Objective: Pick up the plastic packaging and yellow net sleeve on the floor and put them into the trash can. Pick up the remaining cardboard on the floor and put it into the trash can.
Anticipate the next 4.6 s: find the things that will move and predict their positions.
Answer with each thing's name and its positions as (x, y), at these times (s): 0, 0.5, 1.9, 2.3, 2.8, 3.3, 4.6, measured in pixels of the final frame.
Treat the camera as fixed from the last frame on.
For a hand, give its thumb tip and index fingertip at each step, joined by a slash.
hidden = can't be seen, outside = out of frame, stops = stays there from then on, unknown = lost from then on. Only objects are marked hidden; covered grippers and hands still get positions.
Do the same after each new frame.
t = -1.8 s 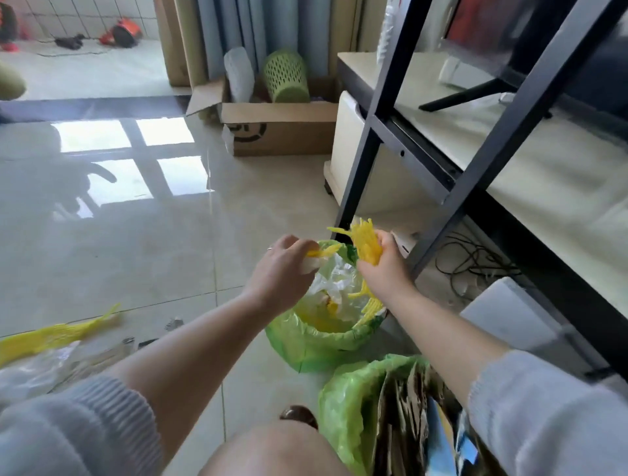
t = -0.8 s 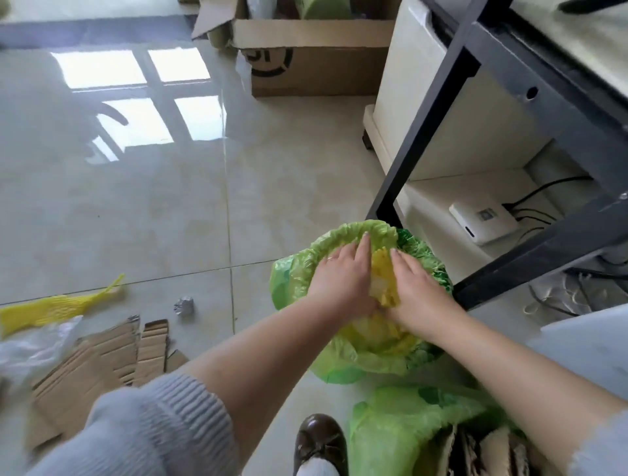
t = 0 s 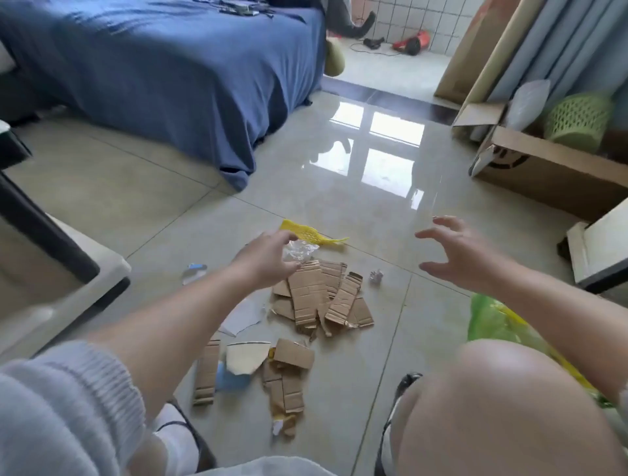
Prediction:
yellow net sleeve: (308, 234) (308, 234) (344, 226) (459, 235) (592, 357) (585, 351) (542, 352)
clear plastic wrapper: (299, 251) (299, 251) (312, 238) (418, 248) (626, 323) (550, 343) (520, 334)
left hand: (301, 264)/(296, 238) (253, 240)/(248, 221) (299, 237)/(309, 234) (403, 247)/(415, 242) (580, 333)/(605, 296) (521, 345)/(541, 323) (299, 263)/(292, 244)
right hand: (418, 268)/(415, 235) (339, 241)/(330, 222) (350, 234)/(345, 228) (467, 256)/(469, 246) (594, 352)/(603, 334) (543, 358)/(544, 334) (375, 306)/(379, 296)

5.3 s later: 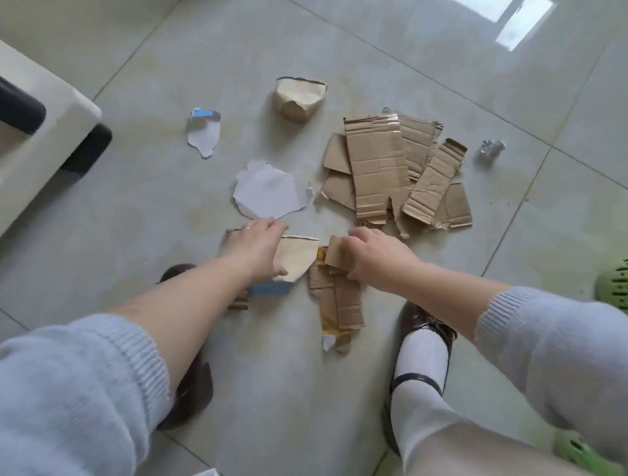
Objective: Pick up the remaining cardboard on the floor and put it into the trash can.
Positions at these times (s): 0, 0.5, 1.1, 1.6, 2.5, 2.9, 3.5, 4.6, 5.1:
cardboard scraps with rounded piece: (292, 257) (294, 260) (245, 258) (261, 264) (268, 266) (245, 190) (262, 183) (246, 93) hidden
cardboard scraps with yellow tape: (337, 290) (329, 293) (338, 271) (344, 267) (337, 250) (333, 197) (339, 183) outside hidden
torn white paper sheet: (270, 190) (270, 190) (270, 190) (270, 190) (270, 190) (270, 190) (297, 200) (295, 119) hidden
left hand: (285, 270)/(284, 223) (288, 256)/(282, 242) (246, 261)/(237, 257) (258, 268)/(245, 245) (258, 267)/(255, 254) (248, 193)/(245, 186) (263, 185)/(253, 181) (252, 102)/(231, 98) outside
right hand: (349, 272)/(347, 239) (346, 274)/(355, 244) (354, 267)/(353, 260) (359, 265)/(357, 256) (353, 249)/(350, 241) (346, 193)/(346, 188) (337, 168)/(339, 150) (444, 27)/outside unknown

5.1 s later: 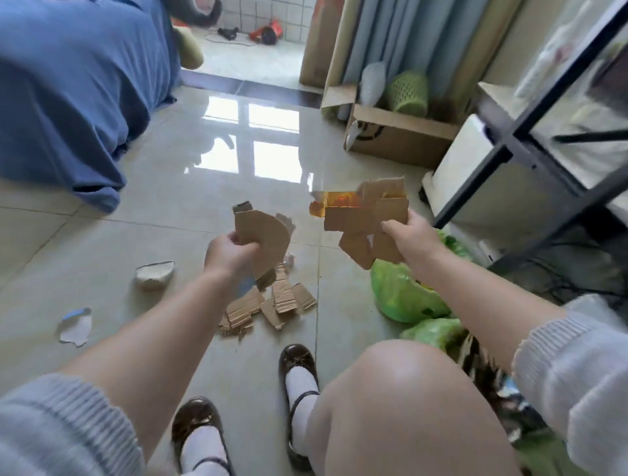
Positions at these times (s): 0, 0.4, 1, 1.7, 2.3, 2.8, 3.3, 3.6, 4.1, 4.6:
cardboard scraps with rounded piece: (261, 240) (420, 272) (457, 313) (467, 339) (469, 360) (472, 366) stops
cardboard scraps with yellow tape: (367, 218) (547, 277) (503, 324) (486, 348) (483, 371) (488, 375) stops
wide corrugated cardboard pieces: (242, 307) (242, 307) (242, 307) (242, 307) (242, 307) (242, 307) (242, 307) (237, 288) (233, 273) (230, 326)
narrow corrugated cardboard pieces: (284, 292) (284, 292) (284, 292) (284, 292) (284, 292) (284, 292) (284, 292) (283, 291) (283, 281) (289, 321)
left hand: (263, 249)/(264, 242) (405, 275)/(413, 269) (449, 309)/(447, 313) (470, 350)/(466, 336) (475, 351)/(462, 342) (292, 270)/(286, 262) (227, 279)/(214, 279) (234, 291)/(214, 297) (232, 270)/(229, 270) (221, 320)/(223, 309)
right hand: (382, 223)/(376, 219) (573, 283)/(567, 283) (498, 295)/(505, 300) (479, 329)/(477, 331) (468, 360)/(492, 336) (310, 262)/(309, 240) (282, 284)/(293, 275) (273, 290)/(292, 270) (282, 286)/(284, 285) (295, 310)/(290, 303)

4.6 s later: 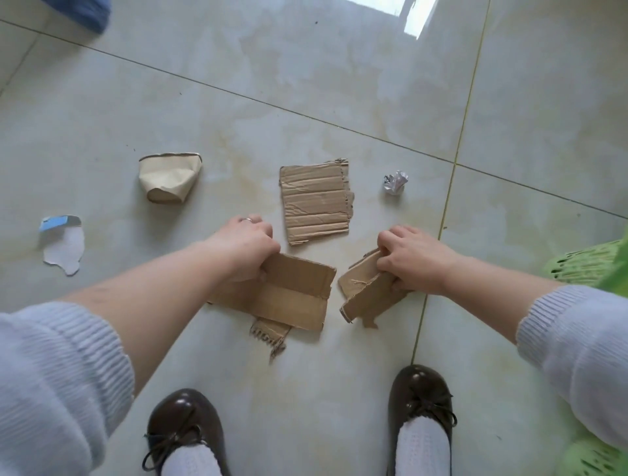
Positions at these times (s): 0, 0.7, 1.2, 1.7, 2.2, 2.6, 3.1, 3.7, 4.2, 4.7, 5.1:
wide corrugated cardboard pieces: (280, 292) (231, 247) (158, 166) (173, 171) (550, 96) hidden hidden outside outside outside outside
narrow corrugated cardboard pieces: (373, 292) (380, 247) (316, 192) (317, 194) outside hidden hidden hidden outside outside outside
left hand: (267, 276)/(271, 254) (218, 255)/(215, 245) (168, 165)/(157, 168) (178, 164)/(169, 168) (517, 79)/(495, 66) unknown
right hand: (389, 285)/(380, 266) (369, 260)/(372, 256) (302, 191)/(319, 196) (310, 193)/(330, 182) outside unknown

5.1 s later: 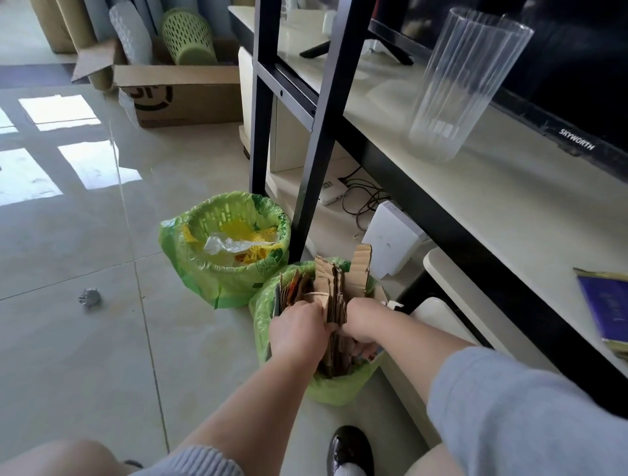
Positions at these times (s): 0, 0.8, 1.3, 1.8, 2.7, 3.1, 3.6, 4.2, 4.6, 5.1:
wide corrugated cardboard pieces: (327, 304) hidden hidden hidden hidden hidden (331, 281) stops
small white and blue paper scrap: outside outside outside outside outside outside (12, 293) (292, 365) (298, 315) (306, 301)
crumpled foil ball: (90, 298) (90, 298) (90, 298) (90, 298) (70, 345) (1, 338) (96, 266) (314, 346) (310, 327) (307, 312)
left hand: (333, 317)/(318, 316) outside outside outside outside outside outside/(10, 251) (293, 334)/(290, 300) (291, 303)/(290, 270) (305, 308)/(314, 305)
right hand: (344, 332)/(353, 346) (81, 338)/(115, 310) outside (58, 327)/(67, 303) (57, 353)/(70, 345) outside/(4, 339) (103, 264)/(85, 273) (301, 344)/(294, 330) (284, 336)/(279, 322) (308, 315)/(311, 320)

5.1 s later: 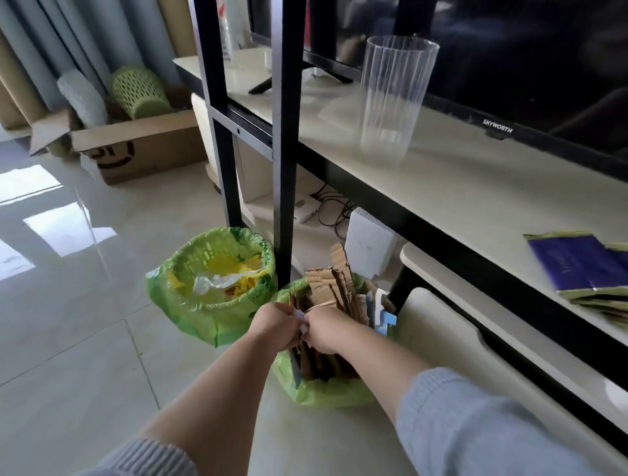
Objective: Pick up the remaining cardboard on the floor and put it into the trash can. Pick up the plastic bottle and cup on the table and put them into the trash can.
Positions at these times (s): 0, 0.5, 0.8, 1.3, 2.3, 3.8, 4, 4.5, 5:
small white and blue paper scrap: (299, 319) (309, 326) (297, 353) hidden hidden hidden hidden hidden hidden
left hand: (301, 326)/(308, 321) (305, 330)/(307, 309) (395, 369)/(395, 345) outside unknown
right hand: (305, 332)/(309, 336) (312, 336)/(324, 332) (417, 423)/(440, 385) outside unknown

